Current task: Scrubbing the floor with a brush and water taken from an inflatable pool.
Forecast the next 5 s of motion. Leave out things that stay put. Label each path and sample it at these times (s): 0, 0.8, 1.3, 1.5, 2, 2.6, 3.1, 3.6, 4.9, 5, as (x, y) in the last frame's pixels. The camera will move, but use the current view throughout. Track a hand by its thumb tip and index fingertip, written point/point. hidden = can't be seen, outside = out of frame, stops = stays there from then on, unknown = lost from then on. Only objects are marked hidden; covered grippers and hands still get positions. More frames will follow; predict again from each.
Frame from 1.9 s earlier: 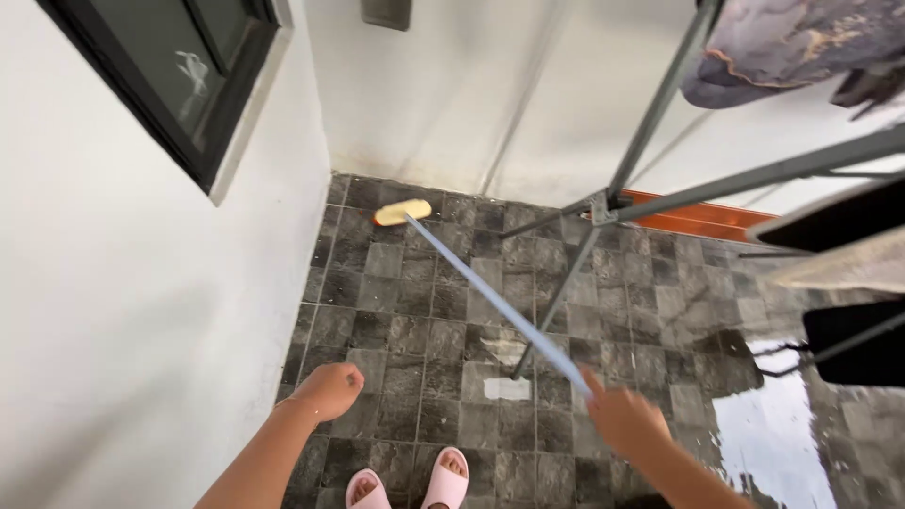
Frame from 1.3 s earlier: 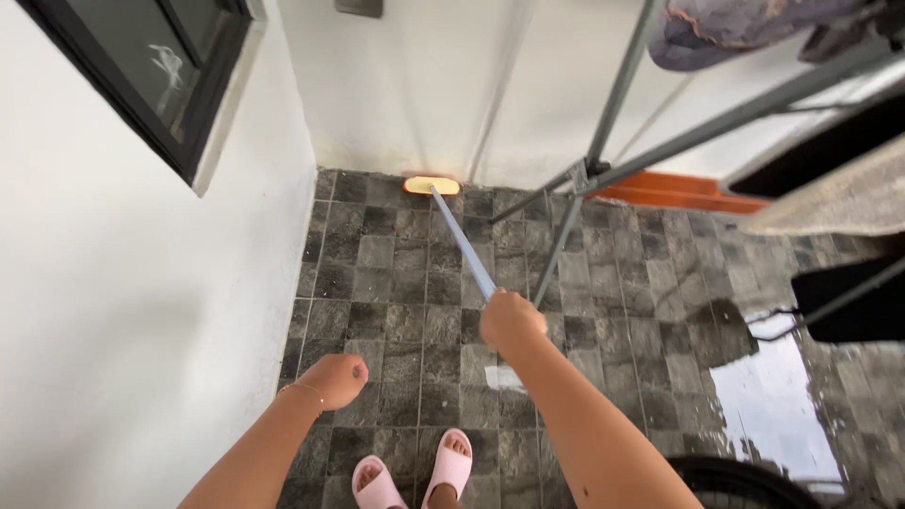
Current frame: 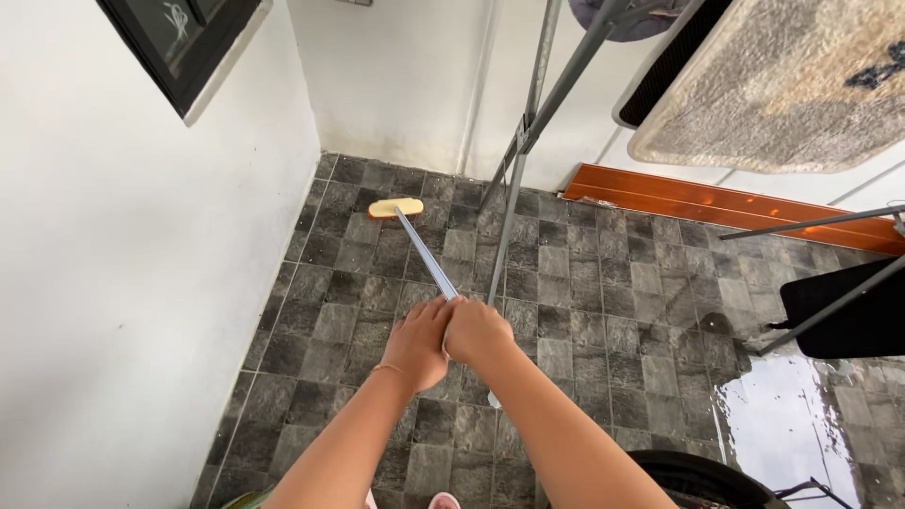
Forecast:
long-handled scrub brush with blue handle and yellow head: (424, 254) (414, 328) (593, 446) (533, 409) (634, 395) (476, 399) (644, 403) (635, 405) (815, 441) (818, 436)
left hand: (443, 347)/(457, 298) (469, 335)/(458, 339) (740, 479)/(702, 447) (633, 406)/(624, 403) (756, 415)/(733, 408) (547, 391)/(547, 388) (748, 394)/(748, 392) (784, 415)/(760, 417) outside/(886, 481) outside/(884, 491)
right hand: (459, 347)/(469, 321) (490, 338)/(488, 369) outside/(877, 506) (783, 376)/(767, 406) outside (663, 358)/(664, 395) outside outside outside outside

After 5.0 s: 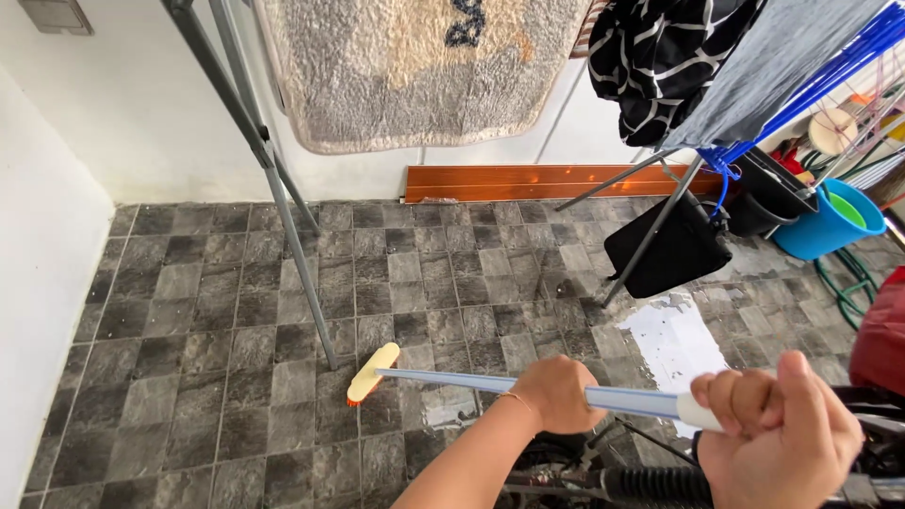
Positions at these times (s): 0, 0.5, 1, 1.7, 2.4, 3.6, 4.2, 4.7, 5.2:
long-handled scrub brush with blue handle and yellow head: (492, 383) (396, 263) (350, 257) (375, 298) (389, 296) (429, 239) (444, 247) (493, 325) (474, 284)
left hand: (601, 406)/(582, 413) (495, 297)/(479, 301) (462, 273)/(453, 276) (431, 393)/(426, 389) (454, 402)/(446, 395) (463, 325)/(466, 319) (448, 332)/(460, 322) (563, 435)/(549, 429) (513, 398)/(503, 389)
right hand: (802, 357)/(781, 428) (585, 206)/(567, 228) (509, 168)/(492, 214) (421, 397)/(429, 395) (445, 388)/(454, 396) (456, 331)/(460, 334) (445, 325)/(455, 325) (542, 392)/(556, 424) (504, 365)/(511, 388)

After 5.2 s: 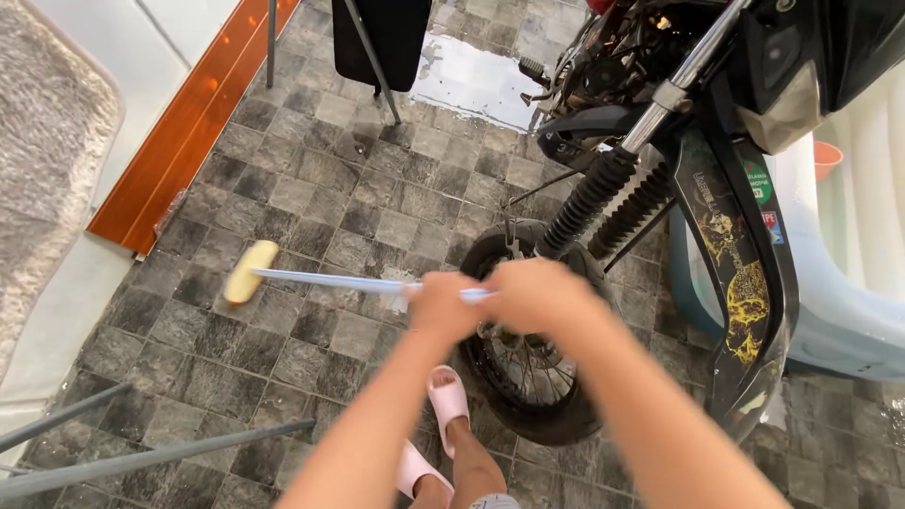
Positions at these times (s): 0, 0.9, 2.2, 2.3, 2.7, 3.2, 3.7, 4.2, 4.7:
long-handled scrub brush with blue handle and yellow head: (353, 283) (330, 202) (352, 91) (364, 86) (343, 88) (377, 116) (419, 147) (409, 105) (400, 124)
left hand: (494, 302)/(477, 305) (466, 231)/(441, 247) (419, 182)/(418, 174) (433, 175)/(435, 165) (406, 168)/(407, 161) (466, 194)/(446, 192) (524, 209)/(510, 209) (496, 172)/(496, 168) (492, 202)/(487, 201)
right hand: (474, 308)/(495, 308) (444, 228)/(467, 243) (407, 157)/(416, 159) (424, 148)/(431, 149) (396, 150)/(398, 151) (441, 176)/(446, 181) (523, 213)/(536, 200) (466, 131)/(471, 136) (479, 176)/(483, 169)

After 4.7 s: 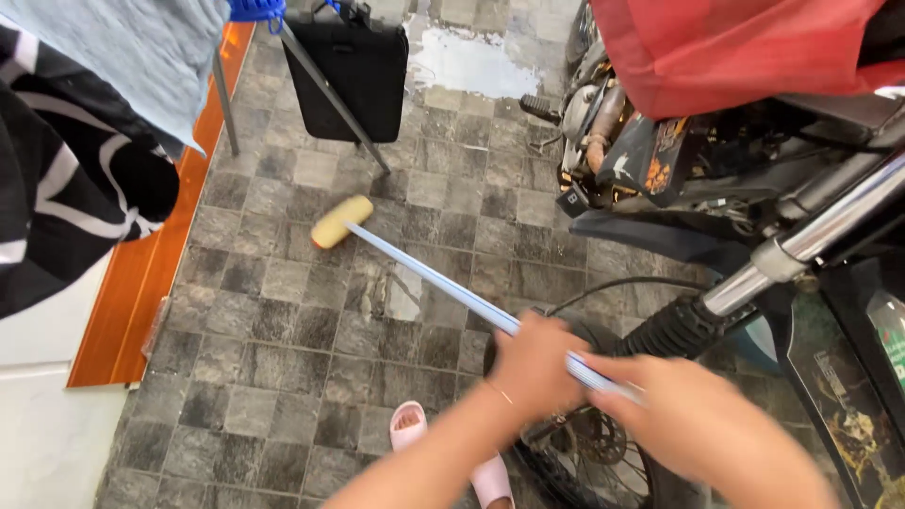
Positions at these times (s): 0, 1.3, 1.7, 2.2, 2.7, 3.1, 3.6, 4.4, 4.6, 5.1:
long-handled scrub brush with blue handle and yellow head: (452, 288) (478, 258) (325, 241) (331, 277) (444, 307) (268, 337) (454, 310) (563, 488) outside outside
left hand: (588, 381)/(578, 374) (626, 291)/(612, 284) (433, 289)/(428, 281) (463, 275)/(450, 288) (592, 313)/(573, 310) (375, 329)/(368, 335) (563, 303)/(538, 309) (644, 440)/(626, 439) (540, 469)/(532, 462) outside
right hand: (594, 399)/(585, 363) (644, 298)/(637, 293) (452, 306)/(451, 290) (459, 282)/(472, 281) (670, 279)/(670, 288) (473, 314)/(467, 356) (842, 256)/(803, 322) outside outside outside

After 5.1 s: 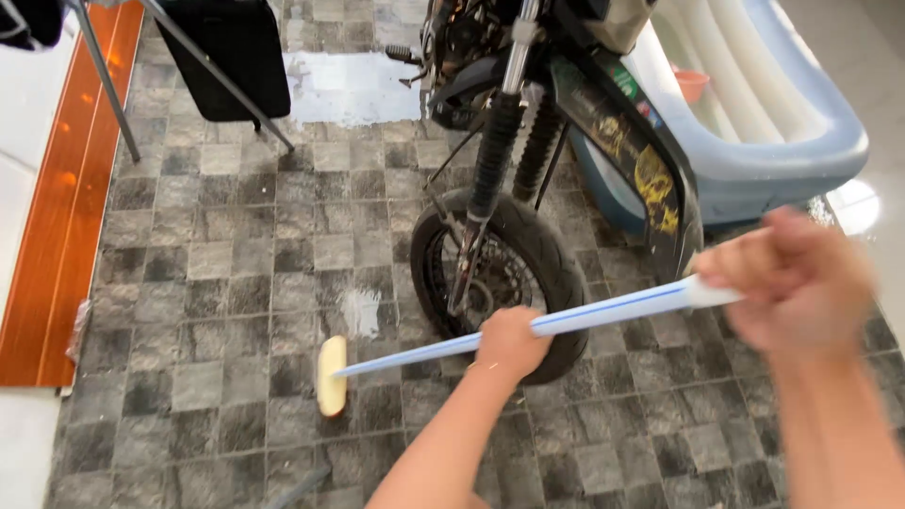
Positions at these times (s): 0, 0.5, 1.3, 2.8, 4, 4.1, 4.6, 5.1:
long-handled scrub brush with blue handle and yellow head: (464, 344) (190, 482) (341, 391) (470, 406) outside outside outside outside
left hand: (540, 326)/(535, 329) (315, 420)/(307, 430) (441, 411)/(426, 409) (528, 437)/(512, 429) outside outside outside outside
right hand: (776, 219)/(792, 286) (378, 429)/(375, 452) outside (652, 494)/outside outside outside unknown

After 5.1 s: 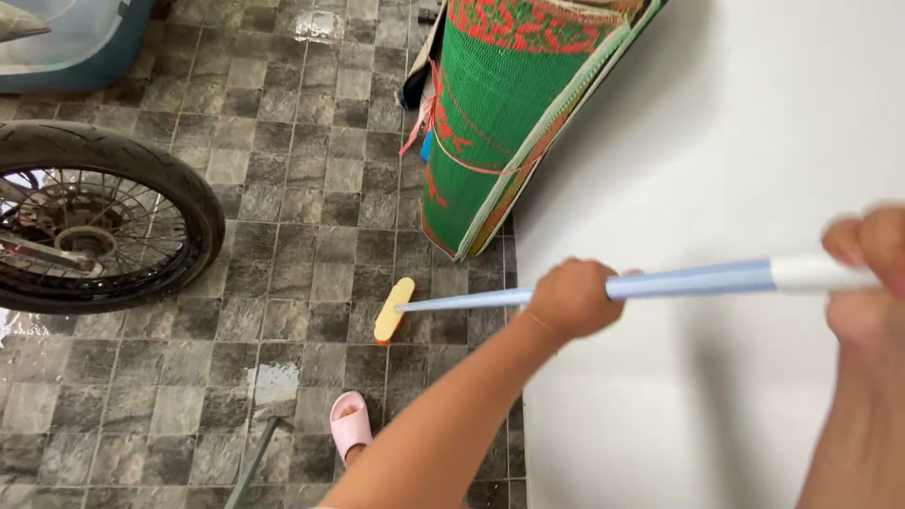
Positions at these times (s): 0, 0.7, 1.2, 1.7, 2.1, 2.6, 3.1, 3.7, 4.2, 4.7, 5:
long-handled scrub brush with blue handle and yellow head: (516, 297) (369, 302) (329, 366) (532, 277) (447, 250) (587, 268) (343, 138) (249, 120) (301, 89) (276, 93) (333, 51)
left hand: (631, 282)/(609, 306) (462, 298)/(463, 293) (429, 333)/(422, 347) (612, 260)/(599, 271) (493, 259)/(488, 259) (645, 293)/(624, 306) (419, 202)/(418, 191) (332, 175)/(337, 170) (403, 105)/(397, 113) (373, 122)/(368, 124) (437, 36)/(426, 52)

